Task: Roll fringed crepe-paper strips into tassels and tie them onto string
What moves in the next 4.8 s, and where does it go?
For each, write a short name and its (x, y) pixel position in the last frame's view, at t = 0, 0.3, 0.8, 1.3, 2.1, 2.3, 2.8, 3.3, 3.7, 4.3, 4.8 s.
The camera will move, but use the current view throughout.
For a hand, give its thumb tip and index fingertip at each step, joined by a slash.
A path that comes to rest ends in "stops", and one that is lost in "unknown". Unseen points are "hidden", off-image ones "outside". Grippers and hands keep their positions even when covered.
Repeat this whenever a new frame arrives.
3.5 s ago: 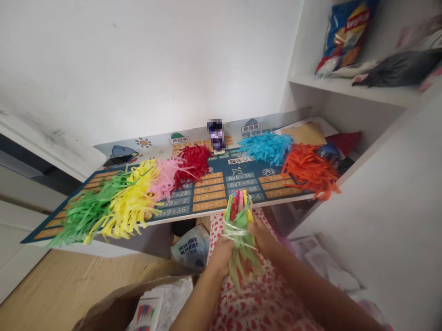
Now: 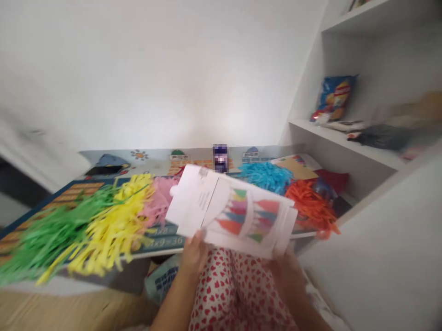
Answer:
white printed cardboard sleeve: (233, 213) (227, 274) (260, 301) (266, 311) (258, 296) (259, 300) (259, 302) (270, 319) outside (224, 330) outside
left hand: (203, 225)/(207, 213) (200, 265)/(194, 244) (242, 280)/(240, 263) (252, 262)/(247, 257) (247, 262)/(242, 257) (249, 264)/(241, 265) (254, 270)/(242, 274) (245, 297)/(243, 307) outside (205, 312)/(196, 317) (207, 306)/(195, 316)
right hand: (265, 256)/(258, 248) (285, 272)/(280, 259) (267, 252)/(257, 245) (256, 259)/(252, 252) (287, 263)/(284, 266) (273, 276)/(267, 274) (256, 271)/(253, 272) (298, 276)/(290, 268) (272, 323)/(235, 265) (220, 276)/(219, 271) (220, 283)/(219, 275)

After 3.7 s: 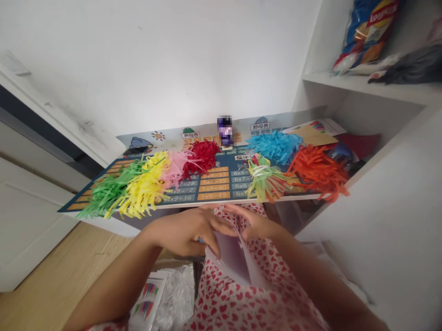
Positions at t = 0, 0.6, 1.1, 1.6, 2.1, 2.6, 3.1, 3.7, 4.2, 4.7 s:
white printed cardboard sleeve: (236, 260) (211, 249) (207, 249) (208, 263) (215, 261) (204, 251) (200, 248) (230, 236) (246, 230) (246, 235)
left hand: (207, 250)/(230, 270) (195, 234)/(190, 238) (194, 228)/(189, 237) (196, 237)/(191, 243) (200, 238)/(194, 241) (200, 229)/(196, 234) (199, 256)/(210, 243) (190, 229)/(194, 209) (229, 233)/(216, 212) (227, 234)/(225, 238)
right hand: (243, 243)/(224, 210) (212, 218)/(214, 217) (211, 221)/(210, 216) (195, 243)/(193, 235) (193, 244)/(196, 246) (201, 284)/(200, 231) (204, 281)/(197, 232) (255, 222)/(251, 212) (262, 230)/(269, 209) (275, 241)/(266, 238)

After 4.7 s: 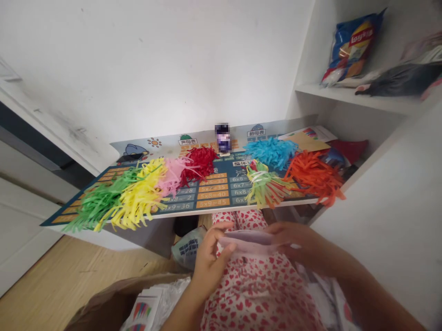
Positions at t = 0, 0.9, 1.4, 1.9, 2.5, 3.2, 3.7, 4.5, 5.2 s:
white printed cardboard sleeve: (250, 243) (247, 242) (250, 250) (255, 244) (259, 254) (262, 263) (263, 267) (246, 268) (252, 269)
left hand: (232, 242)/(229, 247) (231, 240)/(224, 231) (229, 255)/(225, 254) (230, 249)/(215, 238) (246, 262)/(224, 241) (242, 274)/(231, 271) (239, 280)/(228, 281) (221, 275)/(214, 279) (225, 280)/(212, 289)
right hand: (281, 248)/(271, 246) (258, 230)/(269, 234) (276, 244)/(276, 243) (270, 231)/(279, 229) (280, 241)/(284, 243) (292, 245)/(291, 245) (283, 255)/(287, 259) (288, 271)/(299, 265) (295, 284)/(301, 275)

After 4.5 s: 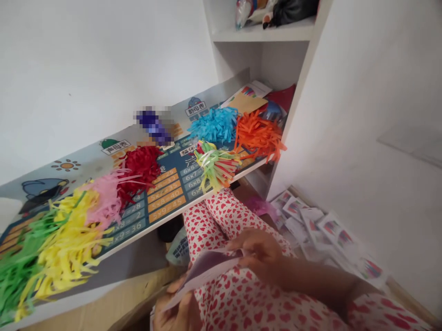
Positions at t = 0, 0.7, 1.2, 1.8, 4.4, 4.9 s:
white printed cardboard sleeve: (206, 273) (211, 272) (213, 274) (205, 278) (196, 290) (178, 311)
left hand: (190, 288)/(184, 296) (191, 296)/(182, 310) (192, 300)/(182, 316) (189, 292)/(182, 302) (186, 310)/(180, 305) (186, 330)/outside
right hand: (239, 260)/(245, 251) (245, 273)/(250, 259) (243, 266)/(253, 256) (240, 264)/(246, 256) unknown

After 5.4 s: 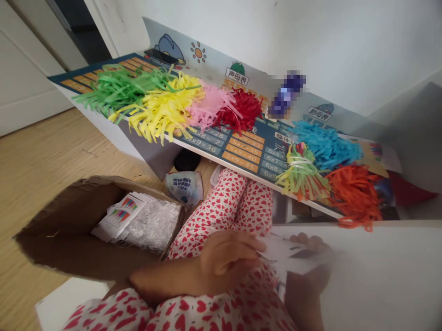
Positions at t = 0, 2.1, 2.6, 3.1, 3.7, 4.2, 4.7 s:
white printed cardboard sleeve: (291, 256) (292, 244) (292, 249) (290, 251) (285, 248) (295, 254) (293, 257)
left hand: (261, 263)/(263, 262) (254, 245)/(259, 243) (255, 254)/(255, 253) (256, 251)/(254, 252) (254, 253)/(255, 255) (260, 262)/(264, 256) (263, 268)/(270, 269)

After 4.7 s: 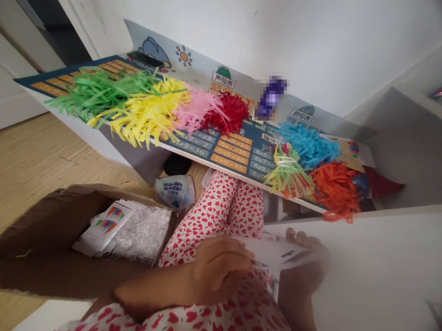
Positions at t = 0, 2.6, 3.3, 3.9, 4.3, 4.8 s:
white printed cardboard sleeve: (279, 255) (273, 228) (229, 171) (226, 171) (225, 174) (217, 174)
right hand: (314, 250)/(307, 251) (326, 262)/(326, 255) (238, 212)/(247, 216) (238, 210)/(246, 211) (237, 211)/(246, 212) (235, 214)/(244, 210)

